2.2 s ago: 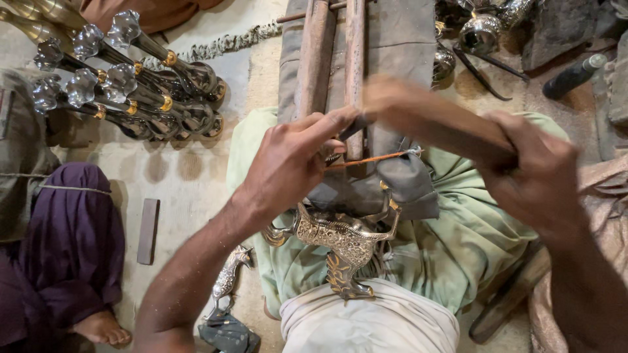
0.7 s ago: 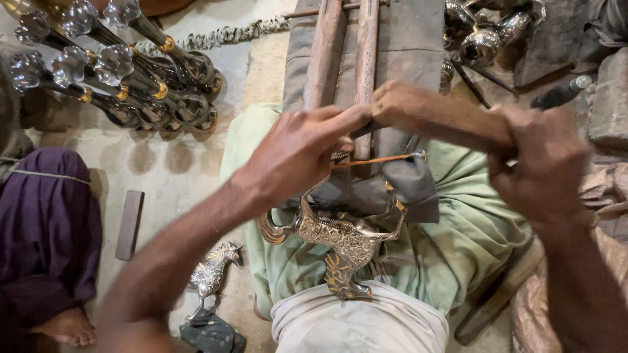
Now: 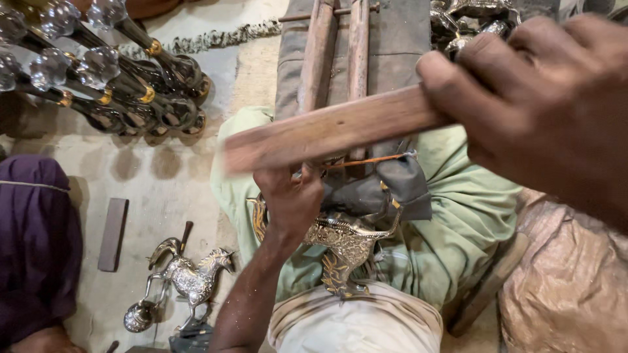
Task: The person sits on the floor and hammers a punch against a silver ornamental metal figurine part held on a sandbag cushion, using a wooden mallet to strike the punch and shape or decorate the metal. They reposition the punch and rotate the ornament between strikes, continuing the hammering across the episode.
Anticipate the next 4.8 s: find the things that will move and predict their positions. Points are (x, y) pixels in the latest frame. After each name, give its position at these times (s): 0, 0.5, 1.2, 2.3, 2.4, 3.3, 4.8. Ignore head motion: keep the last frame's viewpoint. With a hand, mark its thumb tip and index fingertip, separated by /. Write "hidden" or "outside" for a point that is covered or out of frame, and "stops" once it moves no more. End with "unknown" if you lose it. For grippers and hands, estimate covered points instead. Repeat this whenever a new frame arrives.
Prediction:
wooden mallet stick: (343, 127) (457, 61) (461, 157) (582, 136) (480, 132) (353, 90) outside
dark metal punch: (345, 128) (341, 124) (380, 141) (387, 138) (382, 137) (314, 140) (396, 152)
left hand: (315, 153)/(310, 138) (313, 147)/(336, 107) (345, 147)/(394, 130) (359, 146)/(396, 126) (352, 147)/(397, 124) (335, 144)/(313, 132) (365, 164)/(402, 140)
right hand: (448, 107)/(439, 59) (481, 109)/(521, 69) (472, 181)/(503, 161) (504, 146)/(522, 138) (507, 146)/(524, 128) (492, 67)/(434, 16) (528, 159)/(544, 158)

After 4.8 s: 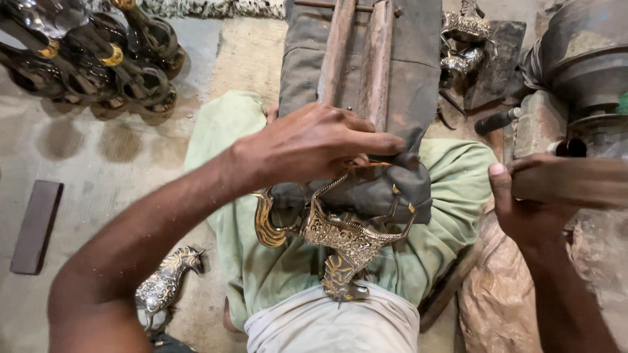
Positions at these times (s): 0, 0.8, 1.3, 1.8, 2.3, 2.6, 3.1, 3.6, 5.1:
wooden mallet stick: (574, 182) (499, 143) (538, 37) (377, 29) (381, 69) (496, 46) (528, 87) (507, 179) (505, 106)
dark metal punch: (397, 157) (394, 143) (379, 118) (326, 122) (338, 123) (360, 119) (383, 132) (391, 159) (363, 130)
left hand: (364, 166)/(406, 146) (363, 163)/(411, 129) (343, 135)/(385, 101) (339, 138)/(326, 118) (339, 132)/(343, 107) (338, 137)/(355, 106) (342, 142)/(389, 123) (366, 168)/(402, 142) (333, 141)/(372, 116)
right hand: (494, 174)/(507, 175) (527, 150)/(562, 132) (555, 105)/(564, 74) (523, 62)/(491, 38) (512, 80)/(497, 28) (528, 98)/(534, 86) (553, 136)/(556, 99) (532, 159)/(564, 134) (563, 123)/(559, 75)

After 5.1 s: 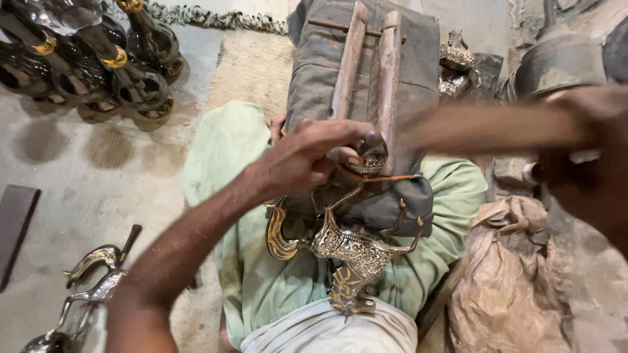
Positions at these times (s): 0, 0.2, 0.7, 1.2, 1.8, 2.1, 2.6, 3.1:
wooden mallet stick: (496, 129) (434, 99) (310, 64) (288, 55) (364, 105) (370, 105) (375, 107) (361, 140)
dark metal punch: (365, 145) (335, 138) (304, 139) (318, 145) (318, 153) (319, 155) (316, 155) hidden
left hand: (335, 155)/(376, 132) (332, 150)/(343, 127) (332, 152)/(313, 138) (336, 158)/(320, 134) (336, 162)/(318, 139) (335, 163)/(320, 140) (334, 161)/(318, 144) (329, 168)/(319, 148)
right hand: (547, 147)/(543, 105) (539, 107)/(527, 67) (452, 79)/(436, 42) (447, 85)/(428, 36) (464, 94)/(451, 54) (468, 89)/(464, 56) (488, 113)/(479, 67) (484, 128)/(477, 93)

